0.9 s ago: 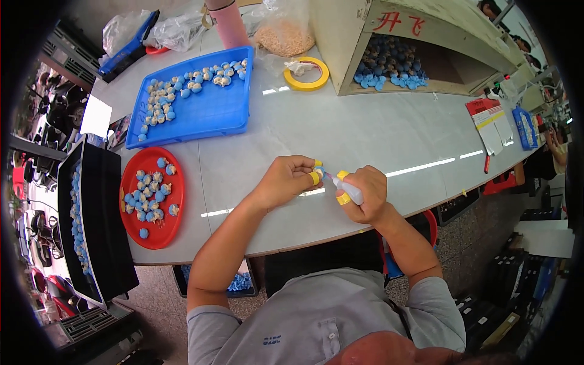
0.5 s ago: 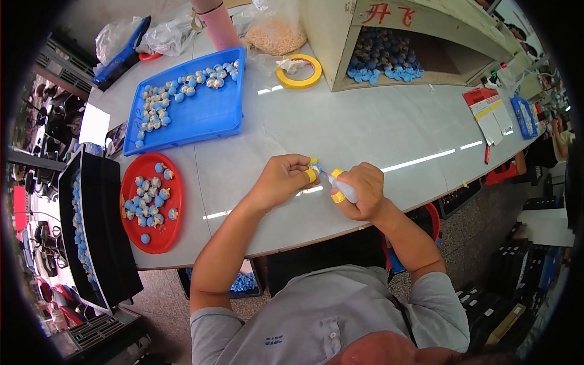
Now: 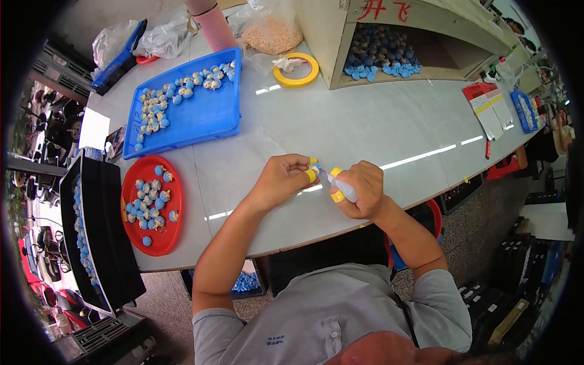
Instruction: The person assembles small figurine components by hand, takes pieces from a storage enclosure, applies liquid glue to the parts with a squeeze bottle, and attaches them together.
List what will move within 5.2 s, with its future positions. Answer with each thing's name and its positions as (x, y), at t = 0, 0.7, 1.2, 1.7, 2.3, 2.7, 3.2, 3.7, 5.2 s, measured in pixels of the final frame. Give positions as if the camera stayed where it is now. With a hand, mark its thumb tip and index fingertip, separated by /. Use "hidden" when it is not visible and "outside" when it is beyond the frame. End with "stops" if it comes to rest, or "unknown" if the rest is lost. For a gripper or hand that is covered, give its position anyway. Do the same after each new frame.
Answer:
translucent glue squeeze bottle: (344, 188) (342, 186) (344, 189) (348, 186) (352, 186) (352, 184) (355, 181) (349, 182) (441, 127)
right hand: (334, 186)/(340, 177) (332, 184)/(339, 175) (334, 187)/(339, 177) (336, 185)/(342, 176) (342, 185)/(348, 176) (342, 181)/(349, 174) (344, 181)/(349, 171) (339, 181)/(344, 172) (434, 127)/(441, 123)

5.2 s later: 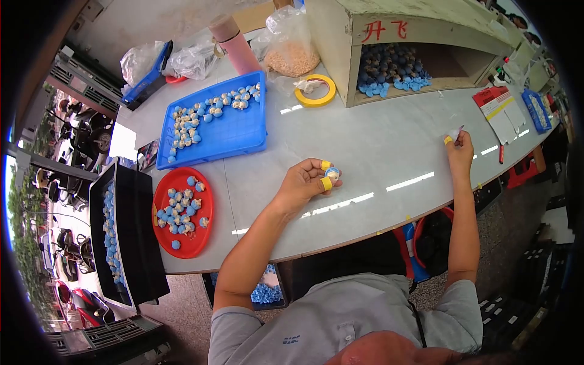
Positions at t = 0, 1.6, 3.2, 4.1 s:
blue and cream figurine head: (333, 174) (321, 169) (321, 159) (320, 160)
small blue figurine piece: hidden hidden (342, 149) (333, 160)
left hand: (333, 179)/(331, 167) (319, 171)/(319, 163) (318, 159)/(319, 154) (318, 160)/(318, 155)
right hand: (447, 135)/(454, 131) (415, 141)/(415, 132) (343, 148)/(340, 141) (335, 166)/(333, 152)

